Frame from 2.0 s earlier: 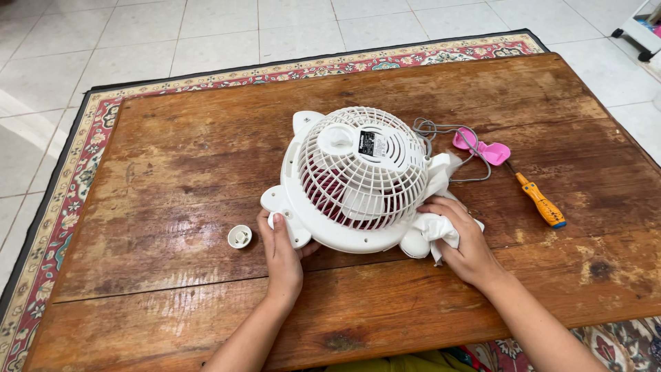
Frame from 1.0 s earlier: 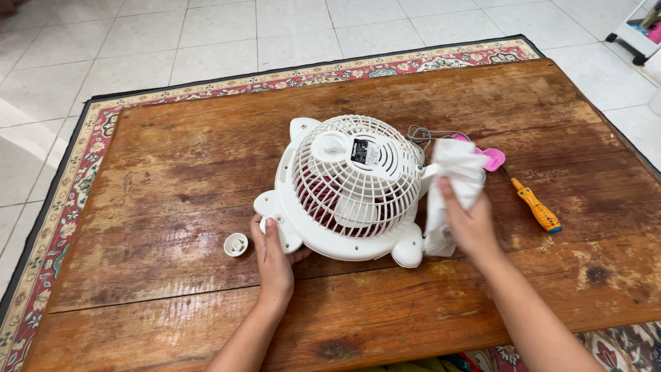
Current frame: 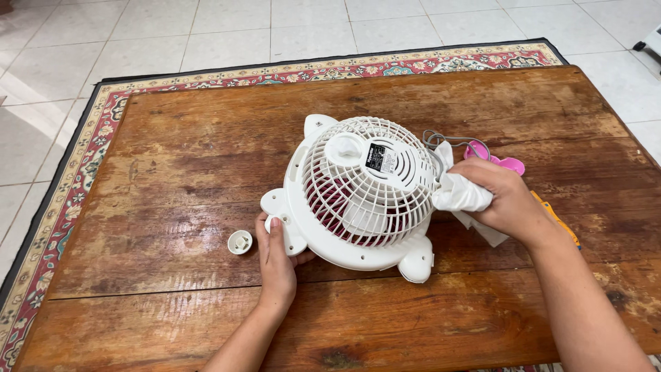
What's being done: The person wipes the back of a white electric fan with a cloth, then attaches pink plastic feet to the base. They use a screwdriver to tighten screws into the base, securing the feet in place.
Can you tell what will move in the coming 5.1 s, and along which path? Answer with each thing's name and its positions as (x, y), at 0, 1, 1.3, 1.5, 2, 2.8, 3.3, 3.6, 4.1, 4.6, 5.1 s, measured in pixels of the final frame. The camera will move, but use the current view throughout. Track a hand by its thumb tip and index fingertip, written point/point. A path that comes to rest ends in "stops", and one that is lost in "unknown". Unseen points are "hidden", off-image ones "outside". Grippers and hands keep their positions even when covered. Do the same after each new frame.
white cloth: (462, 194) (461, 192) (477, 192) (474, 189) (473, 190) (428, 218) (552, 200) (587, 211) (544, 202) (534, 247) (550, 248)
left hand: (273, 219)/(279, 207) (275, 218)/(279, 205) (275, 220)/(280, 207) (274, 220)/(279, 207) (274, 219)/(279, 206) (272, 218)/(278, 206) (280, 215)/(288, 212) (280, 212)/(286, 210) (286, 215)/(284, 213) (299, 217)/(295, 216) (289, 218)/(294, 222)
right hand: (451, 203)/(445, 181) (441, 183)/(447, 169) (466, 167)/(462, 158) (468, 170)/(452, 165) (457, 173)/(456, 161) (453, 189)/(465, 179) (641, 195)/(635, 179) outside/(659, 193) (561, 176)/(600, 164) (573, 186)/(579, 188) (554, 181)/(569, 165)

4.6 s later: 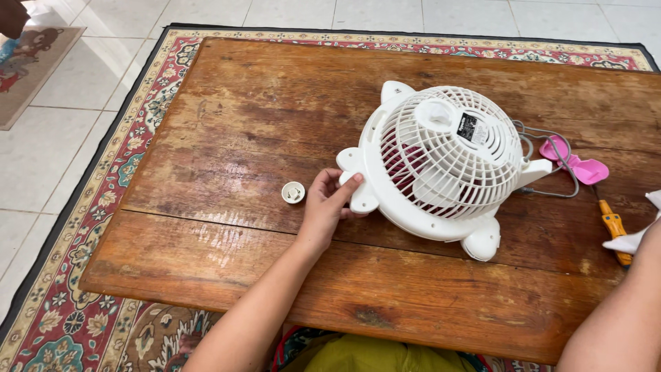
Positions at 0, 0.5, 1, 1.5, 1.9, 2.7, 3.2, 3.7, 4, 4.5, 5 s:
white cloth: (640, 234) outside stops
pink plastic bow-shaped piece: (573, 161) (573, 161) (578, 155) (637, 177) (639, 186) (645, 181) (518, 195) (390, 224) (318, 217) (327, 211) (334, 202)
left hand: (357, 176)/(350, 176) (346, 175)/(348, 181) (347, 170)/(348, 177) (346, 170)/(346, 174) (337, 166)/(339, 169) (269, 151)/(266, 147) (307, 156)/(309, 155) (376, 237)/(376, 192) (297, 221)/(313, 205) (305, 204)/(323, 195) (319, 192)/(335, 186)
right hand: (651, 201)/(655, 205) (632, 191)/(657, 176) (574, 184)/(591, 161) (638, 206)/(633, 175) (648, 200)/(651, 180) outside (524, 198)/(555, 193) (402, 232)/(427, 213) (382, 255)/(402, 222) (406, 225)/(398, 200) (410, 226)/(400, 203)

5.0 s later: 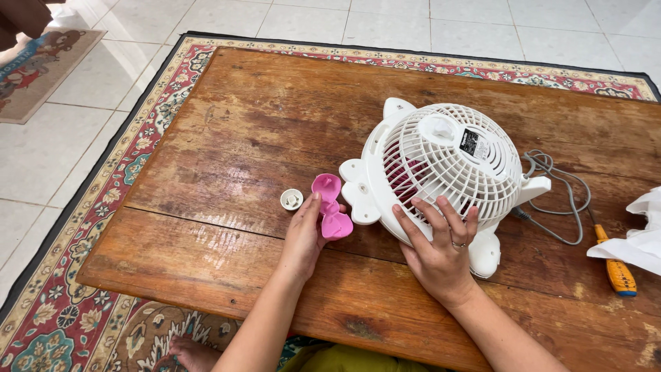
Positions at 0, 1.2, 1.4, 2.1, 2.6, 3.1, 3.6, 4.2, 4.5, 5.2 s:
white electric fan: (441, 179) (490, 159) (506, 154) (526, 143) (531, 140) (534, 142) (527, 143) (521, 144) (520, 144) (454, 165)
pink plastic bow-shaped piece: (330, 207) (388, 169) (416, 170) (478, 144) (496, 136) (503, 139) (511, 136) (514, 138) (509, 139) (381, 191)
left hand: (317, 196)/(332, 191) (384, 185)/(376, 160) (408, 190)/(410, 172) (454, 171)/(485, 153) (477, 163)/(505, 144) (482, 167)/(508, 146) (492, 165)/(519, 145) (496, 170)/(523, 150) (515, 198)/(515, 159) (374, 185)/(363, 162)
right hand: (403, 236)/(394, 211) (449, 223)/(473, 195) (464, 215)/(498, 187) (479, 211)/(521, 187) (488, 205)/(545, 183) (491, 208)/(549, 185) (493, 208)/(550, 181) (486, 212)/(537, 190) (486, 213)/(532, 192) (427, 243)/(441, 215)

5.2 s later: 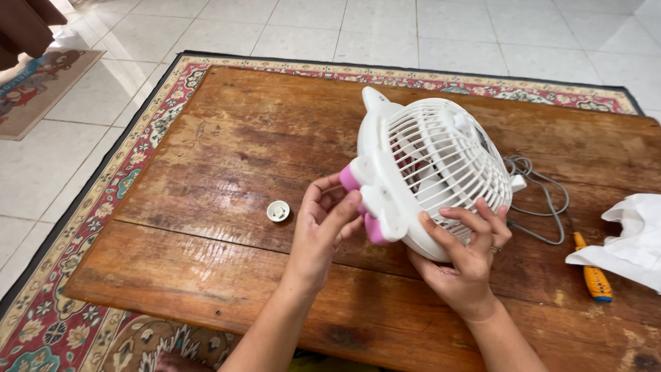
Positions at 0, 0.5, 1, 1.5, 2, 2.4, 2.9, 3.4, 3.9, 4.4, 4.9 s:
white electric fan: (432, 176) (407, 196) (422, 199) (429, 199) (427, 200) (426, 198) (423, 194) stops
pink plastic bow-shaped piece: (360, 203) (332, 251) (347, 259) (349, 264) hidden hidden hidden hidden hidden hidden hidden
left hand: (353, 197)/(344, 175) (329, 225)/(322, 221) (346, 239)/(335, 230) (345, 241)/(339, 234) (340, 240)/(338, 232) (339, 239)/(329, 226) (332, 232)/(322, 217) (297, 221)/(280, 184) (283, 215)/(299, 191) (279, 207)/(300, 189) (280, 204)/(303, 186)
right hand: (410, 252)/(420, 225) (397, 263)/(385, 244) (376, 280)/(375, 271) (375, 281)/(373, 279) (374, 282)/(366, 274) (364, 283)/(363, 270) stops

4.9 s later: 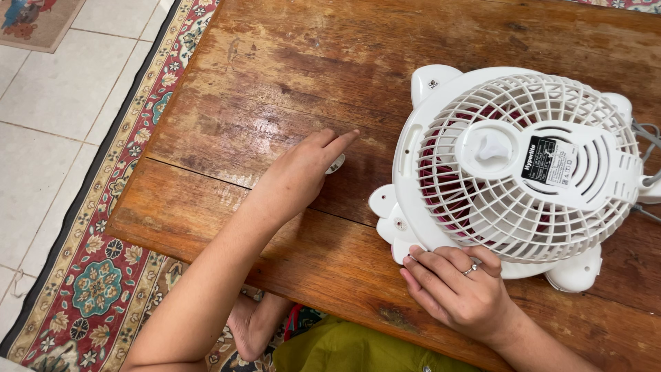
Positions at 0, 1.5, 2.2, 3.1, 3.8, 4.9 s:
left hand: (317, 165)/(346, 142) (382, 219)/(392, 205) (405, 243)/(414, 235) stops
right hand: (409, 271)/(410, 260) (409, 296)/(416, 262) (548, 365)/outside (514, 339)/(581, 355) (518, 342)/(580, 352) (514, 356)/(567, 358)

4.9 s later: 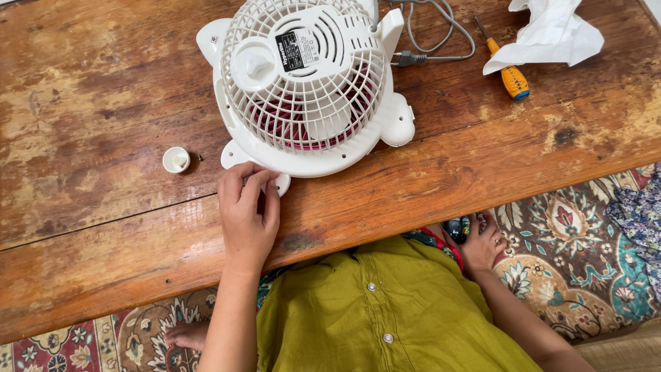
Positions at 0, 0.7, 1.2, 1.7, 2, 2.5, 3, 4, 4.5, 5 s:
right hand: (439, 231)/(472, 208) (442, 236)/(472, 205) (461, 248)/(470, 217) (445, 227)/(482, 204) (447, 226)/(483, 206) (446, 226)/(478, 206) (445, 227)/(477, 207) (444, 230)/(479, 203) (445, 233)/(469, 208) (451, 229)/(470, 220)

